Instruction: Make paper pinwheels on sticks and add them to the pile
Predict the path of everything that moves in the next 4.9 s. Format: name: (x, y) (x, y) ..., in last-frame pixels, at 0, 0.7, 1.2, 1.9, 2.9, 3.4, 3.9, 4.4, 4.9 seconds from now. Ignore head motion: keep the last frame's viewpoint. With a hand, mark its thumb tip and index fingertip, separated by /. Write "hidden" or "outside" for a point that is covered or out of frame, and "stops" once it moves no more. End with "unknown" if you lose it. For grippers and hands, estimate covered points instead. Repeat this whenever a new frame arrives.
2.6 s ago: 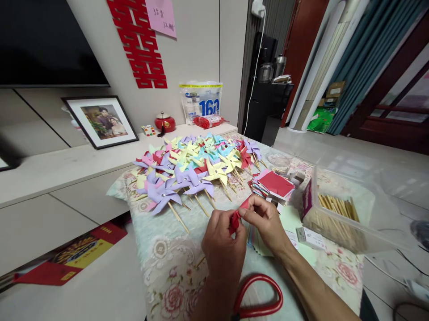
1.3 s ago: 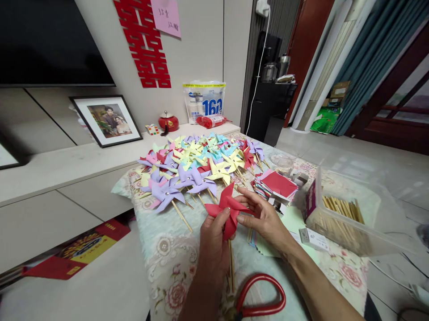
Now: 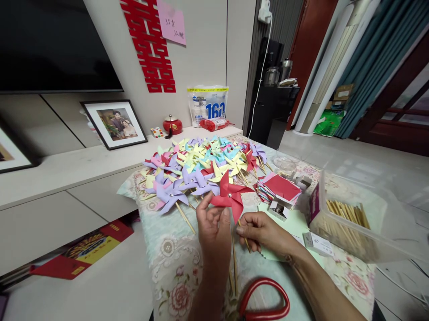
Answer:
red paper pinwheel on a stick: (230, 197) (227, 201) (237, 186) (251, 152) (183, 198) (183, 195) stops
left hand: (227, 208)/(210, 194) (226, 210)/(223, 208) (226, 215)/(222, 200) (242, 227)/(251, 216) unknown
right hand: (234, 229)/(241, 237) (233, 234)/(243, 242) (238, 214)/(247, 223) (253, 173)/(261, 178) (195, 223)/(201, 224) (213, 213)/(215, 216) (232, 222)/(235, 225) (280, 192)/(275, 195) (272, 192)/(278, 194)

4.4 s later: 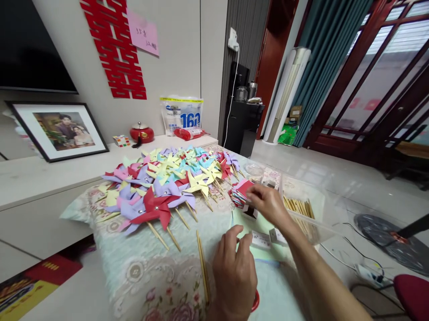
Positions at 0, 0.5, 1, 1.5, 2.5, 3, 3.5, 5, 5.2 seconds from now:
red paper square with slits: (246, 188) (246, 188) (246, 188) (246, 188) (245, 187) (244, 187) (248, 188) (257, 172) (253, 191)
red-handled scissors: (255, 301) (255, 301) (255, 301) (255, 301) (255, 301) (255, 301) (255, 301) (255, 301) outside
left hand: (241, 244)/(253, 236) (244, 249)/(259, 246) (245, 253)/(260, 248) (246, 255)/(261, 249) (247, 256)/(261, 251) (248, 256)/(261, 252) (248, 258)/(262, 252) (253, 282)/(260, 278) (268, 319)/(260, 297)

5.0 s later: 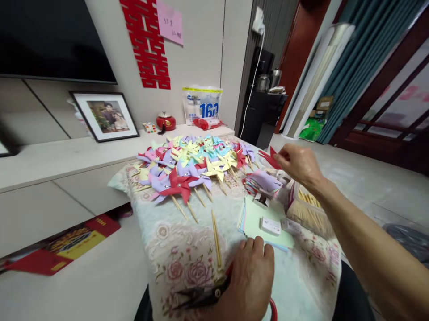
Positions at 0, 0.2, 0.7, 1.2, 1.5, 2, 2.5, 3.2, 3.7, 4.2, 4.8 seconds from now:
red paper square with slits: (272, 159) (267, 174) (267, 202) (259, 247) (263, 255) (245, 297) (253, 288) (250, 280) (250, 283) (253, 291) (252, 284)
red-handled scissors: (224, 290) (224, 296) (222, 312) (191, 287) (183, 283) stops
left hand: (259, 259)/(266, 257) (271, 290)/(264, 271) outside (211, 295)/(215, 309) (230, 310)/(236, 292) (213, 314)/(221, 304) (237, 293)/(242, 272) outside/(278, 308) outside/(272, 310) outside/(269, 305) outside/(260, 302)
right hand: (276, 157)/(277, 161) (279, 165)/(279, 167) (280, 192)/(282, 198) (271, 230)/(272, 237) (274, 245)/(274, 248) (271, 308)/(262, 314) (270, 287)/(262, 272) (261, 271)/(254, 250) (271, 278)/(266, 251) (278, 297)/(262, 287) (272, 299)/(257, 292)

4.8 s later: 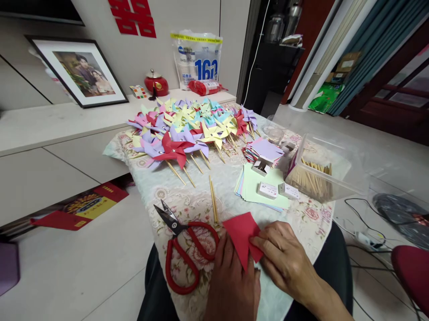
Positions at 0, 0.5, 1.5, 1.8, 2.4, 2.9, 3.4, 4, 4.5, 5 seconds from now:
red paper square with slits: (244, 235) (240, 229) (242, 222) (241, 222) (240, 222) (240, 221) (238, 221) (237, 221) (239, 221) (243, 223)
left hand: (253, 263)/(251, 249) (246, 273)/(253, 259) (253, 259)/(251, 237) (256, 260)/(254, 237) (256, 259)/(253, 238) (259, 260)/(253, 238) (259, 259)/(252, 237) (256, 259)/(250, 236) stops
right hand: (263, 247)/(249, 242) (254, 237)/(248, 235) (255, 221)/(248, 208) (254, 222)/(246, 209) (253, 222)/(246, 208) (256, 221)/(250, 206) (258, 234)/(242, 223) (250, 227)/(242, 222) (253, 230)/(244, 221) (259, 233)/(252, 213)

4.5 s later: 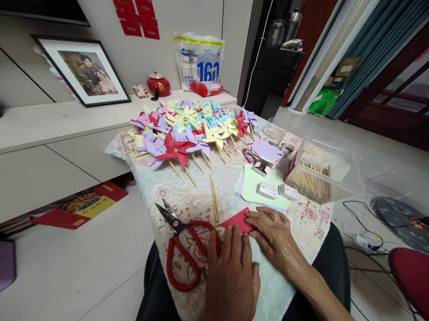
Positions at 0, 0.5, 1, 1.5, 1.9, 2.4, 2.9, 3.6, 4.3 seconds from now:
red paper square with slits: (239, 221) (243, 222) (244, 222) (245, 222) (253, 227) (254, 232) (250, 231) (245, 229) (244, 232)
left hand: (258, 259)/(248, 236) (259, 258)/(249, 235) (259, 259)/(250, 235) (253, 253)/(249, 232) (244, 235)/(249, 231) (242, 236)/(246, 241) (238, 236)/(239, 230) (234, 235)/(237, 231) (236, 234)/(234, 236)
right hand: (253, 230)/(244, 221) (259, 232)/(253, 213) (263, 242)/(256, 230) (268, 240)/(260, 239) (273, 244)/(264, 237) (260, 224)/(259, 196) (250, 221)/(245, 203) (256, 225)/(245, 209) (249, 229)/(249, 234)

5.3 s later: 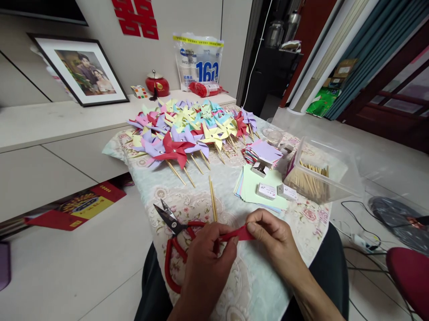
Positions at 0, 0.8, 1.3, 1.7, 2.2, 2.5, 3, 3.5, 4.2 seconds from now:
red paper square with slits: (241, 234) (237, 231) (235, 233) (234, 241) (232, 241) (233, 233) (235, 240) (232, 236) (181, 221)
left hand: (231, 239)/(233, 235) (226, 232)/(230, 230) (225, 233)/(231, 219) (223, 232)/(229, 219) (224, 229)/(226, 230) (230, 230)/(233, 228) (233, 236)/(237, 247) (231, 233)/(234, 239) (175, 224)/(172, 227)
right hand: (247, 222)/(250, 231) (258, 217)/(242, 221) (239, 230)/(233, 228) (240, 230)/(238, 205) (239, 232)/(236, 207) (240, 231)/(237, 211) (242, 257)/(236, 227) (248, 250)/(234, 226) (201, 251)/(193, 247)

